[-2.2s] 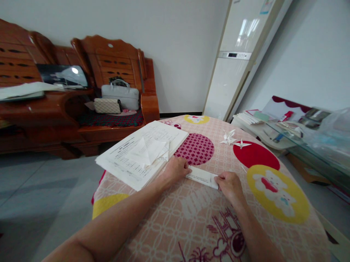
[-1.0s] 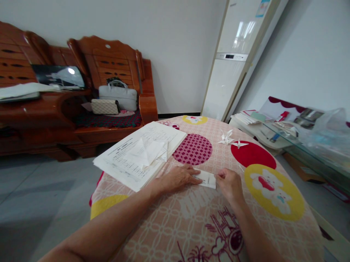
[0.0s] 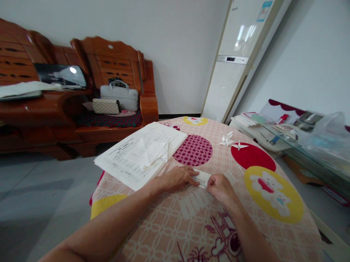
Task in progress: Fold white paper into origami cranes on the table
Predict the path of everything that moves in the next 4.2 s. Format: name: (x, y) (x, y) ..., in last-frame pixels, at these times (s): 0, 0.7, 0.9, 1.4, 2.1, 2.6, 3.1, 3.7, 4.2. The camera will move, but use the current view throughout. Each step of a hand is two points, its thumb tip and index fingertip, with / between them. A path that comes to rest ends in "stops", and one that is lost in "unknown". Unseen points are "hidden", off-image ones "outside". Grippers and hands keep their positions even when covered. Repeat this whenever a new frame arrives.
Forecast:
left hand: (188, 184)/(198, 186) (188, 186)/(198, 188) (185, 183)/(191, 189) (177, 174)/(179, 180) (192, 174)/(197, 163) (182, 170)/(201, 167) (188, 181)/(199, 181) (189, 187)/(197, 191) unknown
right hand: (210, 188)/(208, 189) (205, 185)/(204, 186) (206, 185)/(204, 185) (206, 184)/(205, 184) (210, 179)/(206, 172) (217, 179)/(215, 178) (215, 183)/(206, 179) (212, 192)/(203, 190) (211, 184)/(209, 189)

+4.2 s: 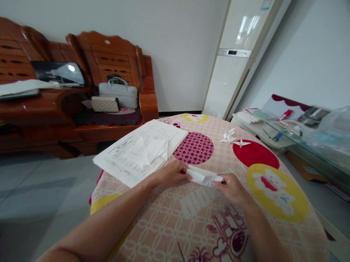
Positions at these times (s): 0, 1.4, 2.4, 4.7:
right hand: (212, 183)/(210, 187) (216, 181)/(217, 189) (216, 180)/(218, 189) (219, 190)/(219, 191)

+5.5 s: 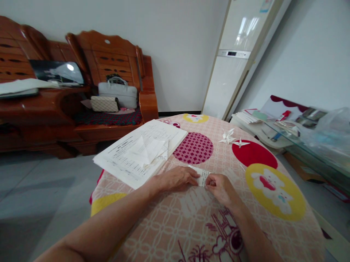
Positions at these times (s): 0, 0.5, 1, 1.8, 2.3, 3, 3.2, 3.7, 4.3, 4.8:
left hand: (190, 185)/(196, 189) (179, 178)/(181, 184) (190, 169)/(198, 161) (193, 172)/(194, 171) (195, 162)/(195, 165) (196, 167)/(197, 159) (194, 166)/(195, 159) (193, 165)/(195, 161) (199, 170)/(199, 164) (200, 172)/(200, 168)
right hand: (207, 186)/(207, 188) (207, 187)/(208, 188) (219, 169)/(218, 170) (214, 174)/(212, 172) (213, 173)/(213, 175) (214, 170)/(213, 168) (209, 175)/(209, 171) (207, 177)/(203, 172) (209, 174)/(205, 173) (211, 174)/(206, 173)

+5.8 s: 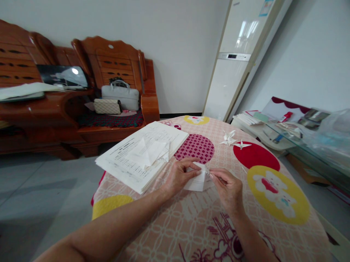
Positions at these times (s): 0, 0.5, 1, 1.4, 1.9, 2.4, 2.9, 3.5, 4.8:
small white printed origami paper: (200, 178) (200, 181) (204, 179) (205, 180) (201, 184) (203, 182) (203, 179) (206, 192) (206, 179)
left hand: (201, 171)/(201, 170) (202, 173)/(203, 171) (202, 174)/(203, 173) (202, 173)/(204, 174) (201, 177)/(203, 176) (200, 173)/(203, 173) (199, 171)/(201, 171) (203, 182)/(207, 180) (203, 170)/(206, 170)
right hand: (213, 175)/(209, 175) (211, 175)/(208, 174) (214, 176)/(210, 176) (214, 177)/(210, 176) (209, 179)/(207, 180) (211, 176)/(210, 172) (214, 179)/(213, 181) (214, 190)/(212, 193) (212, 176)/(211, 173)

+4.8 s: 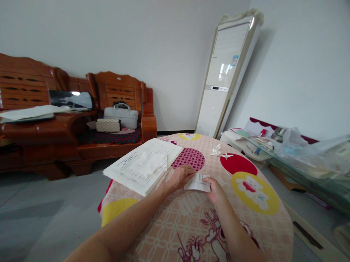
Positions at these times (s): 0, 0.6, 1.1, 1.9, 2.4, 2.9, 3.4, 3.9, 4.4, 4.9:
small white printed origami paper: (199, 183) (200, 194) (199, 194) (200, 195) (198, 193) (203, 194) (202, 195) (200, 195) (199, 192) (201, 195)
left hand: (195, 175)/(198, 175) (196, 185)/(197, 186) (192, 187)/(196, 185) (194, 190)/(197, 191) (193, 186)/(194, 187) (194, 189)/(196, 190) (194, 189)/(197, 190) (194, 188)/(197, 189) (197, 184)/(198, 186) (201, 185)/(200, 184)
right hand: (203, 179)/(202, 178) (204, 194)/(201, 190) (203, 192)/(201, 188) (203, 193)/(201, 188) (201, 190)/(200, 185) (208, 190)/(208, 186) (213, 189)/(209, 187) (209, 190)/(206, 189) (206, 189)/(203, 188) (205, 188)/(202, 186)

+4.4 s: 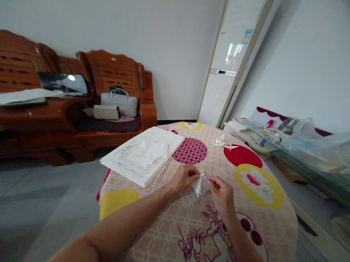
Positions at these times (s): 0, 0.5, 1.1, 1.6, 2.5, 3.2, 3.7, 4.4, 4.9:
small white printed origami paper: (201, 185) (203, 188) (201, 188) (201, 188) (202, 191) (203, 191) (201, 190) (204, 192) (204, 195)
left hand: (199, 176)/(200, 178) (204, 178)/(202, 176) (205, 178)/(201, 178) (206, 179)/(200, 179) (205, 183)/(202, 182) (205, 184)/(203, 183) (205, 183)/(203, 180) (206, 188)/(208, 183) (207, 184)/(206, 185)

